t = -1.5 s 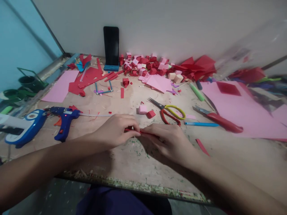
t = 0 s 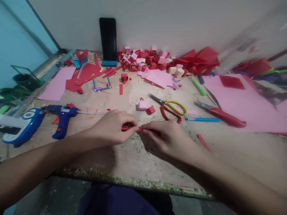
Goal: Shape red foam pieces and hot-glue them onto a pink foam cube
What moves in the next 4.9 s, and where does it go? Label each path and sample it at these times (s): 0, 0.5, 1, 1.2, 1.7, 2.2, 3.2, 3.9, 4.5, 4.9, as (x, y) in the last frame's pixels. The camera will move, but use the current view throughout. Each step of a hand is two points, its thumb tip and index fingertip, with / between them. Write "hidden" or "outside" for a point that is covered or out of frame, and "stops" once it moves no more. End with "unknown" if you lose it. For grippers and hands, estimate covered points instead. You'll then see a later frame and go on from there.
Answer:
right hand: (143, 130)/(145, 140) (144, 130)/(147, 143) (143, 128)/(143, 134) (142, 129)/(141, 136) (142, 128)/(137, 128) (143, 132)/(139, 132) (146, 126)/(144, 130) (144, 127)/(140, 128) (145, 127)/(144, 136) (145, 127)/(145, 136)

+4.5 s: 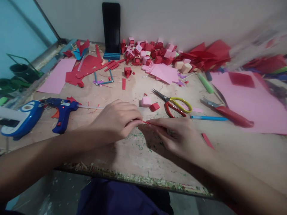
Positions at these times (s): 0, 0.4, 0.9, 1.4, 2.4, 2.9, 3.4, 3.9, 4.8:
red foam strip: (145, 123) (146, 123) (146, 122) (145, 121) (146, 121) (144, 119) (146, 115) (144, 114) (145, 123)
left hand: (143, 119)/(141, 123) (144, 121)/(140, 123) (143, 122)/(140, 123) (141, 122)/(139, 122) (142, 122)/(140, 122) (141, 121)/(141, 117) (139, 114)/(138, 116) (140, 113)/(145, 109) (145, 123)/(147, 125)
right hand: (150, 124)/(148, 133) (150, 124)/(149, 133) (151, 123)/(151, 132) (151, 123)/(150, 131) (153, 124)/(152, 130) (152, 123)/(151, 128) (155, 122)/(153, 125) (155, 121)/(152, 124) (149, 130)/(154, 138)

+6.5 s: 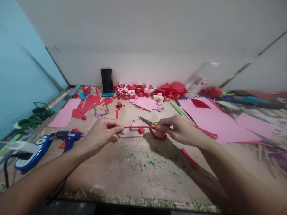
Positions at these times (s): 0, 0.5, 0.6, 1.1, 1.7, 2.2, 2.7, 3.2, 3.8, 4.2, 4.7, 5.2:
red foam strip: (139, 127) (132, 139) (133, 142) (133, 142) (133, 143) (134, 143) (135, 144) (134, 147) (135, 146) stops
left hand: (125, 127)/(124, 133) (131, 139)/(133, 142) (132, 141)/(135, 144) (132, 141)/(134, 144) (133, 144)/(135, 143) (133, 144)/(135, 144) (132, 144)/(135, 146) (133, 148)/(135, 149) (133, 148)/(136, 148) (132, 146)/(133, 147) (133, 146)/(134, 148) (131, 143)/(133, 146)
right hand: (157, 127)/(160, 134) (136, 142)/(133, 141) (134, 143)/(133, 147) (135, 143)/(134, 149) (135, 147)/(132, 149) (135, 146)/(135, 146) (138, 145)/(137, 148) (138, 148)/(136, 148) (136, 147)/(136, 148) (137, 150)/(134, 150) (136, 149)/(134, 151) (135, 147)/(134, 150)

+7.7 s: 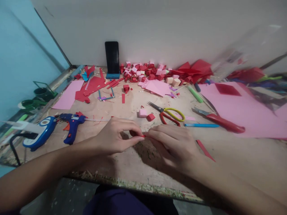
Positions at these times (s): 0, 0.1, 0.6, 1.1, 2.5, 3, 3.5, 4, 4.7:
left hand: (143, 137)/(143, 139) (144, 138)/(143, 139) (144, 138)/(143, 138) (143, 138)/(144, 140) (146, 143)/(142, 142) (145, 143)/(141, 142) (144, 142)/(140, 141) (143, 141)/(141, 141) (144, 136)/(146, 136)
right hand: (150, 138)/(146, 138) (150, 139)/(145, 139) (149, 137)/(146, 137) (149, 138)/(147, 138) (150, 142)/(143, 142) (149, 142)/(143, 143) (149, 143)/(143, 145) (148, 141)/(143, 144) (148, 138)/(144, 142)

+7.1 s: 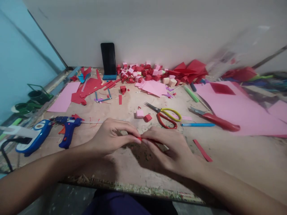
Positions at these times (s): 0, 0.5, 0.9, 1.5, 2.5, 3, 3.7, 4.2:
left hand: (141, 140)/(141, 140) (141, 140)/(141, 138) (141, 142)/(141, 137) (134, 143)/(139, 143) (133, 137)/(139, 135) (140, 141)/(143, 132) (138, 140)/(147, 131) (141, 141)/(146, 140)
right hand: (145, 140)/(140, 142) (144, 137)/(140, 140) (144, 140)/(141, 144) (141, 141)/(140, 146) (140, 138)/(141, 140) (141, 134)/(144, 137) (141, 136)/(141, 135) (139, 141)/(141, 147)

